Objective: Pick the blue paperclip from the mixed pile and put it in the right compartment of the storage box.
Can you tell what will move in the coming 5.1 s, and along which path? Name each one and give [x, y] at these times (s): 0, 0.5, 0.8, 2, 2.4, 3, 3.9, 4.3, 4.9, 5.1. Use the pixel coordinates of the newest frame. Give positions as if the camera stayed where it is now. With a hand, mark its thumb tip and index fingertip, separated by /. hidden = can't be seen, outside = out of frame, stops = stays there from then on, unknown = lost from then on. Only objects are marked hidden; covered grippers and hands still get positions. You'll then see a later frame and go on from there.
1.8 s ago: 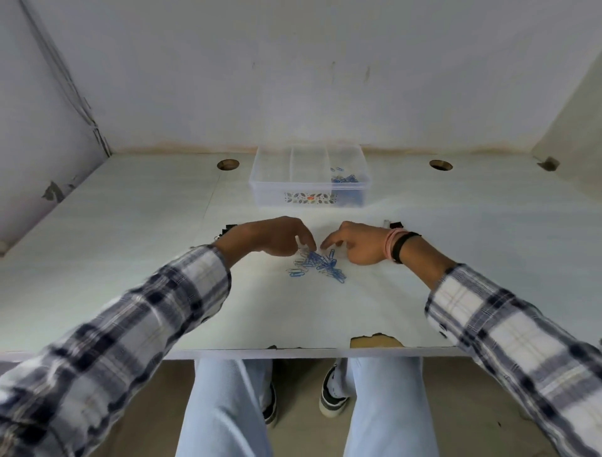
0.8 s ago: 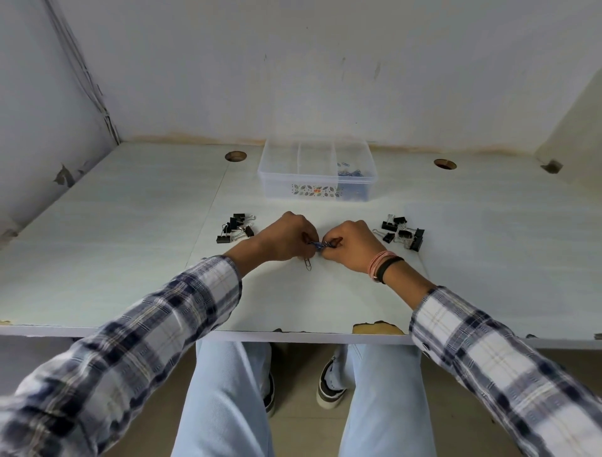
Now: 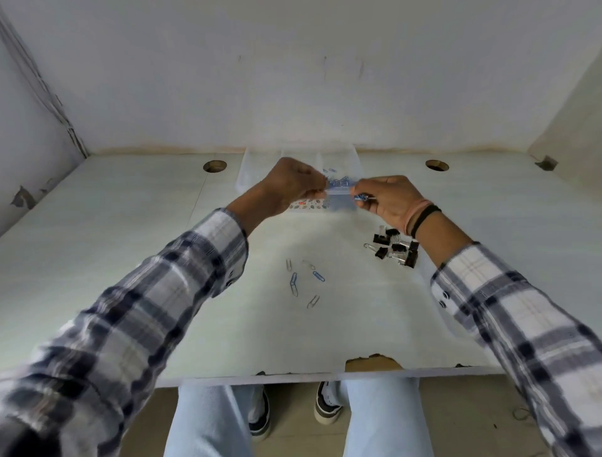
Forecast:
few blue and silver paperclips: [301, 276] [301, 276] [301, 276] [303, 277] [304, 275] [308, 225] hidden hidden hidden hidden
silver paperclip: hidden hidden hidden hidden hidden [318, 283] [316, 285] [322, 247] [329, 193] [331, 175]
left hand: [322, 187]/[320, 190] [330, 168]/[328, 167] [304, 221]/[312, 211] [291, 282]/[285, 280] [291, 286]/[286, 278] [300, 234]/[296, 242] [312, 190]/[312, 195] [295, 215]/[294, 218] [282, 214]/[283, 219] [282, 213]/[283, 217]
right hand: [351, 191]/[351, 193] [353, 165]/[351, 165] [337, 226]/[338, 218] [311, 284]/[305, 284] [311, 290]/[310, 283] [347, 225]/[347, 225] [314, 284]/[313, 265] [316, 278]/[315, 278] [315, 234]/[319, 238] [338, 176]/[336, 180]

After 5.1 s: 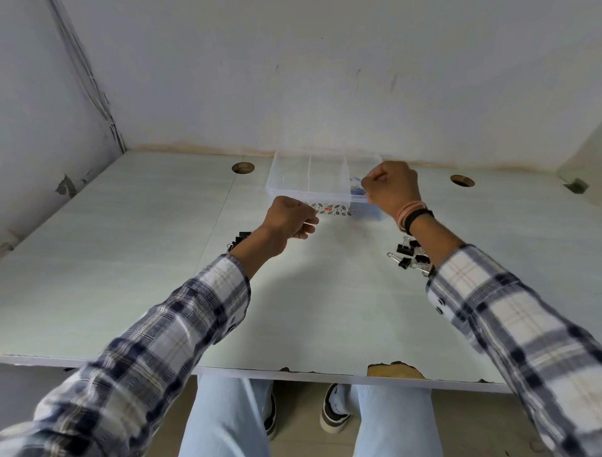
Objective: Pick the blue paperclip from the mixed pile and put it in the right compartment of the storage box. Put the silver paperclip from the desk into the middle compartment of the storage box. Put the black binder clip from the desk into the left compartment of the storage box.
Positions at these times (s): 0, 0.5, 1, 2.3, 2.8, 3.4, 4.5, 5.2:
bunch of black binder clips: [240, 240] [240, 240] [283, 264] [315, 261] [315, 261] [315, 261] [315, 261] [314, 253]
bunch of black binder clips: [412, 255] [412, 255] [412, 255] [412, 255] [412, 255] [412, 255] [412, 255] [337, 244]
black binder clip: hidden hidden hidden [388, 254] [376, 265] [362, 265] [344, 176] hidden
couple of black binder clips: hidden hidden hidden [288, 253] [292, 246] [298, 238] [329, 187] hidden
left hand: [310, 216]/[311, 221] [264, 211]/[260, 209] [298, 243]/[293, 241] [310, 236]/[304, 250] [317, 266]/[301, 269] [293, 237]/[310, 231] [322, 132]/[320, 140] [322, 253]/[317, 243]
right hand: [368, 184]/[366, 188] [397, 224]/[407, 214] [356, 254]/[358, 248] [377, 232]/[373, 244] [355, 279]/[360, 276] [341, 286]/[342, 274] [351, 137]/[353, 149] [326, 256]/[329, 232]

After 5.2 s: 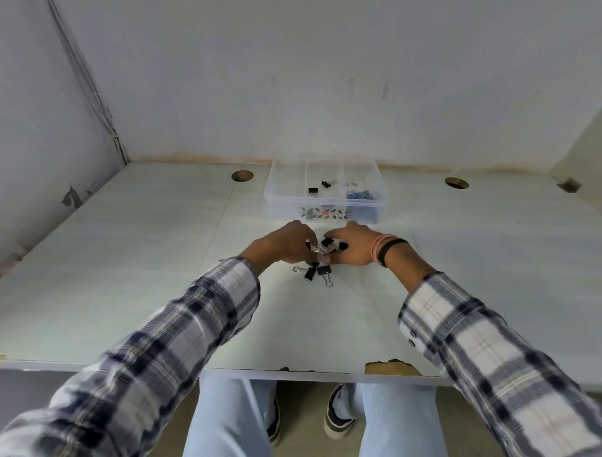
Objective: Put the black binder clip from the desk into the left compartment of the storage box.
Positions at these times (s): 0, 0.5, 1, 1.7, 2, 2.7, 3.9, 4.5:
bunch of black binder clips: [312, 256] [300, 262] [293, 258] [303, 215] [316, 179] hidden hidden hidden
bunch of black binder clips: [333, 246] [337, 245] [350, 238] [350, 225] [343, 181] hidden hidden hidden
few black binder clips: hidden [318, 267] [318, 267] [318, 267] [318, 267] [319, 258] [317, 263] [332, 190]
left hand: [320, 256]/[314, 246] [306, 263]/[300, 252] [298, 254]/[295, 251] [302, 213]/[307, 213] [315, 176]/[318, 173] [317, 285]/[320, 254] [300, 261]/[297, 260] [315, 188]/[309, 194]
right hand: [323, 259]/[326, 235] [332, 253]/[332, 244] [352, 240]/[348, 232] [344, 206]/[340, 209] [346, 154]/[338, 170] [323, 275]/[317, 243] [330, 273]/[334, 271] [349, 195]/[352, 198]

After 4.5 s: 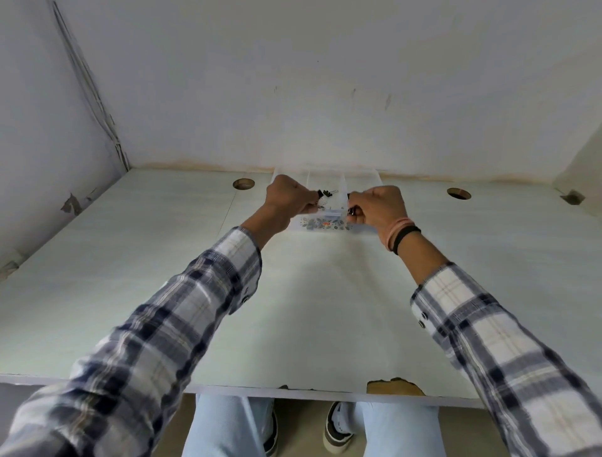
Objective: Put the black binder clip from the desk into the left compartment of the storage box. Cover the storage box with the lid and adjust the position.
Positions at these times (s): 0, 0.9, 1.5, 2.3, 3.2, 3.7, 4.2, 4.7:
clear compartment storage box: [327, 202] [325, 208] [312, 289] [310, 296] stops
translucent plastic lid: [499, 273] [499, 273] [499, 273] [499, 291] [305, 200] [311, 192] [316, 256] [315, 261]
left hand: [317, 199]/[310, 206] [274, 209]/[264, 203] [236, 292]/[229, 278] [249, 284]/[245, 265] [231, 185]/[221, 168] [184, 154]/[191, 165] [238, 231]/[232, 248] [242, 235]/[230, 242]
right hand: [351, 206]/[354, 210] [383, 214]/[385, 206] [394, 298]/[400, 278] [446, 315]/[452, 316] [386, 223]/[368, 219] [395, 195]/[425, 162] [389, 231]/[393, 242] [385, 232]/[388, 235]

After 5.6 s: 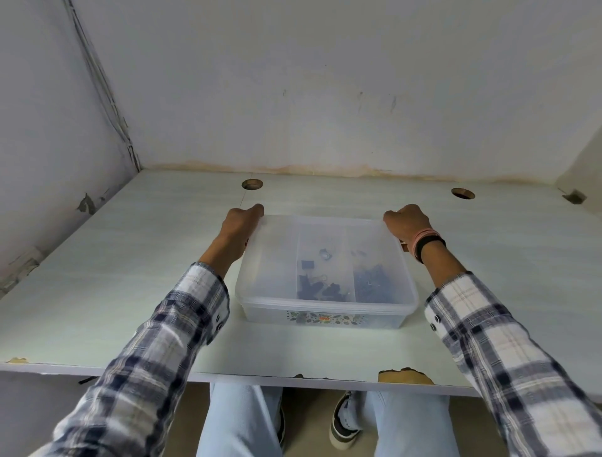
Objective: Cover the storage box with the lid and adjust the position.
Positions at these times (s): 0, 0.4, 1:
left hand: [262, 216]/[259, 226] [270, 215]/[267, 232] [252, 234]/[243, 251]
right hand: [391, 217]/[399, 222] [385, 221]/[386, 233] [395, 237]/[403, 253]

